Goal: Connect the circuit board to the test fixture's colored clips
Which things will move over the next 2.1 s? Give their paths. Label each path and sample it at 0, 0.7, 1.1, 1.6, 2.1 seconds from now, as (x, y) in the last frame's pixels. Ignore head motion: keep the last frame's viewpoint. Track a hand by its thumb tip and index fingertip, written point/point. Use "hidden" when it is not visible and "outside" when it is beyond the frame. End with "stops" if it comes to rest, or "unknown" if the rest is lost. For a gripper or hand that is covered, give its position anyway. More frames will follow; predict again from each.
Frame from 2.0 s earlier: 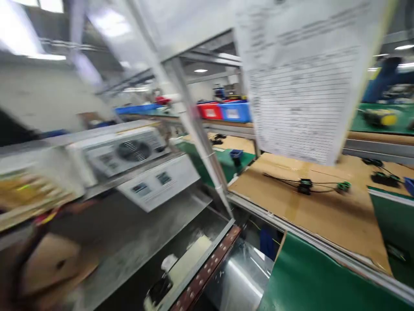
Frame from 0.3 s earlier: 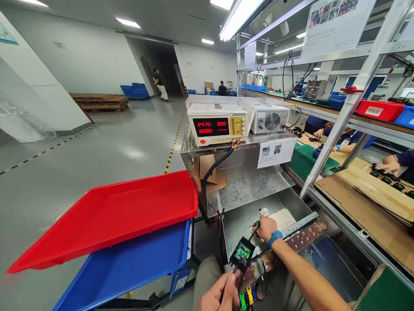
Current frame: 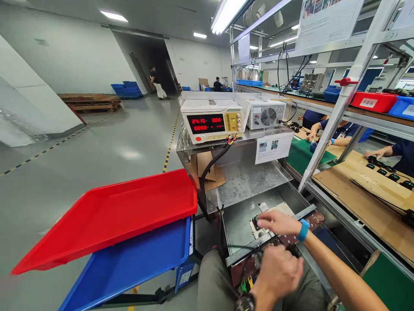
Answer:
circuit board module with black cable: (267, 241) (282, 257) (291, 275) (294, 277) (295, 279)
left hand: (298, 262)/(294, 272) (261, 259)/(257, 256) (257, 277)/(253, 276) (233, 291)/(236, 287) (242, 308)/(248, 287)
right hand: (258, 223)/(259, 225) (271, 267)/(267, 275) (267, 288)/(261, 289) (251, 298)/(250, 307) (252, 293)/(249, 300)

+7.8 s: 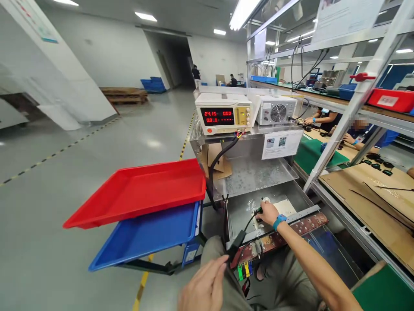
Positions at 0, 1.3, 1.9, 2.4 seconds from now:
circuit board module with black cable: (237, 242) (274, 258) (276, 265) (275, 264)
left hand: (222, 270)/(227, 260) (239, 268)/(236, 285) (231, 270)/(235, 273) (238, 282)/(243, 276)
right hand: (257, 215)/(262, 209) (246, 279)/(249, 284) (245, 272)/(246, 282) (245, 270)/(246, 281)

